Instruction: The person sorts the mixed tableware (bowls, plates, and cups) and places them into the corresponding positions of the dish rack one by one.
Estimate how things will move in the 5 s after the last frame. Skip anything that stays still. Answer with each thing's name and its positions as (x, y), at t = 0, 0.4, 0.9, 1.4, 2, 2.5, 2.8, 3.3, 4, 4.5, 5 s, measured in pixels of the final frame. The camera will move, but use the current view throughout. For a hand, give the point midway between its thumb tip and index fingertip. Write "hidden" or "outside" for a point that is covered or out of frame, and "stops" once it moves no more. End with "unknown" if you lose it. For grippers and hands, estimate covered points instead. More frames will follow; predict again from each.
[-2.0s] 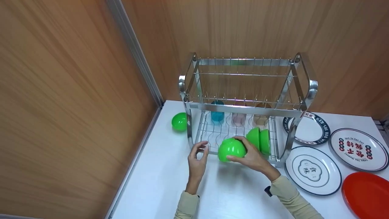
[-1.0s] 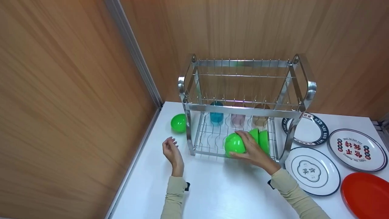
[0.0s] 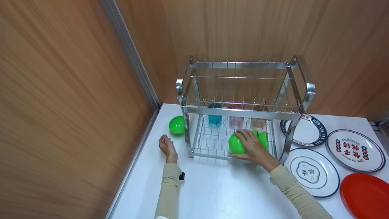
green plastic bowl: (177, 125) (177, 125) (177, 125) (178, 124) (178, 124) (177, 125) (176, 127) (174, 127) (171, 128) (168, 135) (169, 143)
left hand: (162, 136) (163, 136) (165, 133) (166, 129) (167, 127) (169, 128) (167, 128) (164, 128) (161, 129) (157, 138) (158, 145)

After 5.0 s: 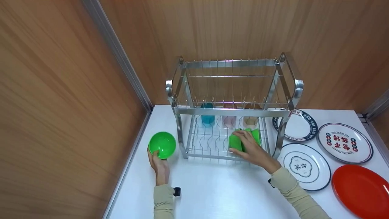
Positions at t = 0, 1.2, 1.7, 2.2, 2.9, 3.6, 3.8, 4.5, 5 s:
green plastic bowl: (162, 145) (187, 158) (202, 161) (215, 164) (218, 165) (220, 157) (221, 156) (221, 153) (222, 150)
left hand: (151, 148) (176, 153) (191, 155) (205, 158) (213, 161) (214, 158) (212, 156) (197, 143) (180, 136)
right hand: (229, 142) (227, 150) (223, 153) (220, 155) (217, 157) (220, 152) (219, 152) (217, 150) (217, 147)

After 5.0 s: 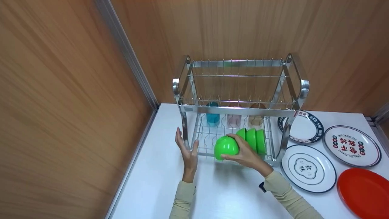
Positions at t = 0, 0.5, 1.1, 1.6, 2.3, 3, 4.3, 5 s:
green plastic bowl: (226, 148) (227, 144) (227, 140) (227, 139) (230, 141) stops
right hand: (221, 145) (221, 142) (220, 140) (221, 140) (222, 141) (225, 142) (223, 141) (230, 142)

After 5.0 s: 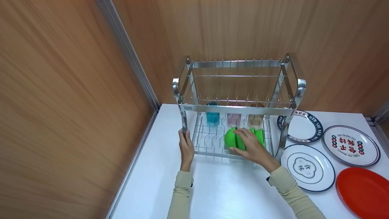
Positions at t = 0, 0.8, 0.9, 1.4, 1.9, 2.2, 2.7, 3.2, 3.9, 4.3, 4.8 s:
right hand: (229, 140) (244, 145) (246, 146) (257, 151) (276, 157) (289, 159) (313, 163) (322, 174) (322, 185) (322, 184) unknown

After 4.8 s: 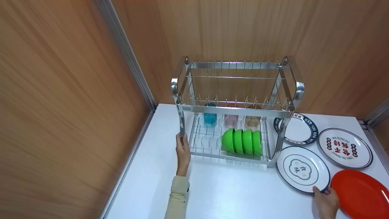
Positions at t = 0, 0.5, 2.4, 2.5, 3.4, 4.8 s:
white plate with blue rim and flower emblem: hidden hidden (313, 174) (310, 173) (289, 169) (255, 161)
left hand: (183, 134) (183, 135) (194, 147) (195, 148) (210, 152) (236, 154)

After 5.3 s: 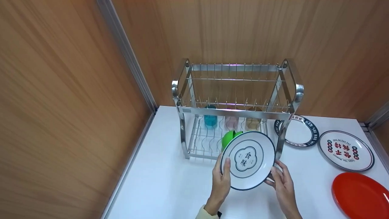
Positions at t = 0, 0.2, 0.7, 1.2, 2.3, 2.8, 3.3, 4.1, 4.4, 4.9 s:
white plate with blue rim and flower emblem: (247, 160) (243, 158) (234, 152) (222, 144) (196, 129) (190, 123) (180, 113) (162, 98) (165, 94) (169, 82)
left hand: (226, 154) (222, 152) (213, 149) (199, 146) (173, 140) (167, 136) (158, 128) (144, 114) (148, 108) (154, 93)
right hand: (272, 162) (272, 163) (276, 165) (282, 169) (277, 143) (274, 141) stops

